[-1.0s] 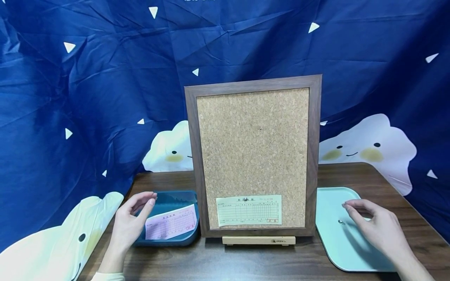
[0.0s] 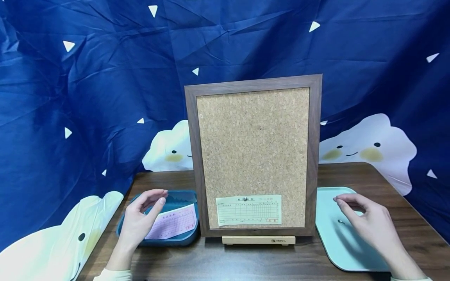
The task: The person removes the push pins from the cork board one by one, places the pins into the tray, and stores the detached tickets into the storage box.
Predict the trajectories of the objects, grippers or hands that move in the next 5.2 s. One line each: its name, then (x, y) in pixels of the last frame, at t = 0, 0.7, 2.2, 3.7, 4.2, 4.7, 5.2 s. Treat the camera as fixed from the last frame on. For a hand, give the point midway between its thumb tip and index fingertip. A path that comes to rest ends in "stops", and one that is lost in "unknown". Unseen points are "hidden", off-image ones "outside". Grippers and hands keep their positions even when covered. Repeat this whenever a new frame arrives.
left hand: (170, 193) (180, 194) (196, 195) (210, 196) (216, 199) (220, 201) (223, 202)
right hand: (342, 200) (340, 196) (326, 196) (295, 198) (288, 197) (280, 199) (273, 201)

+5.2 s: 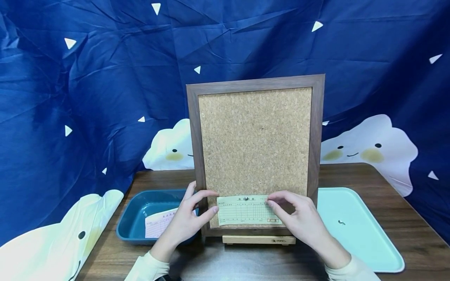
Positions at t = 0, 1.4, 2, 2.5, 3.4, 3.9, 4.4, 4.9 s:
right hand: (274, 201) (261, 203) (256, 203) stops

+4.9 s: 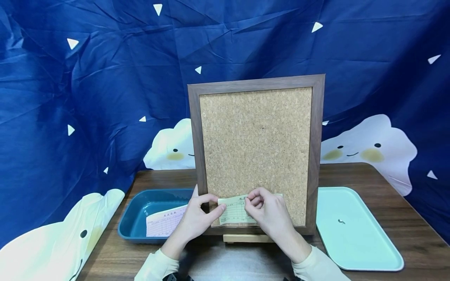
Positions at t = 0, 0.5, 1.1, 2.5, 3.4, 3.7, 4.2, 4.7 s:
green paper ticket: (248, 209) (248, 209) (248, 209) (249, 209) (247, 208) (245, 207) (241, 207) (238, 205)
small metal push pin: (247, 197) (247, 198) (248, 198) (251, 199) (255, 201) (258, 201) (262, 202) (268, 202)
left hand: (229, 206) (229, 205) (229, 206) (230, 206) (227, 203) (225, 203) (222, 203) (218, 202)
right hand: (253, 201) (253, 201) (254, 202) (256, 203) (261, 205) (265, 205) (267, 206) (273, 205)

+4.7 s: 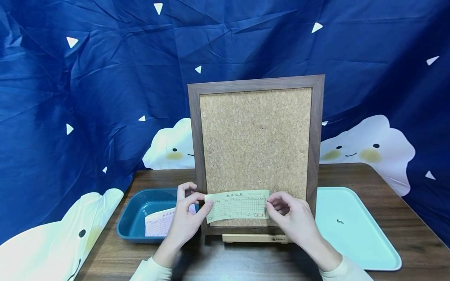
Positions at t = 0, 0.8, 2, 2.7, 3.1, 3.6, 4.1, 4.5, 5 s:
green paper ticket: (237, 205) (230, 205) (223, 204) (211, 207) (203, 206) (192, 205) (182, 207) (174, 209) (168, 210)
small metal push pin: (267, 201) (279, 205) (294, 206) (307, 207) (316, 207) (326, 206) (331, 207) (334, 206) (337, 207)
left hand: (217, 202) (210, 203) (204, 201) (192, 200) (183, 199) (171, 200) (161, 203) (155, 204) (148, 204)
right hand: (273, 205) (284, 206) (302, 207) (315, 208) (324, 207) (333, 206) (339, 207) (341, 207) (345, 207)

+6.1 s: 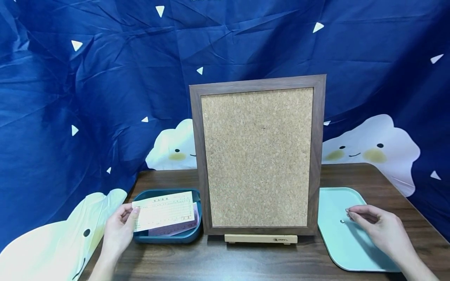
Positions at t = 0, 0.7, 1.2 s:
green paper ticket: (163, 211) (168, 214) (170, 224)
left hand: (144, 206) (151, 207) (153, 207)

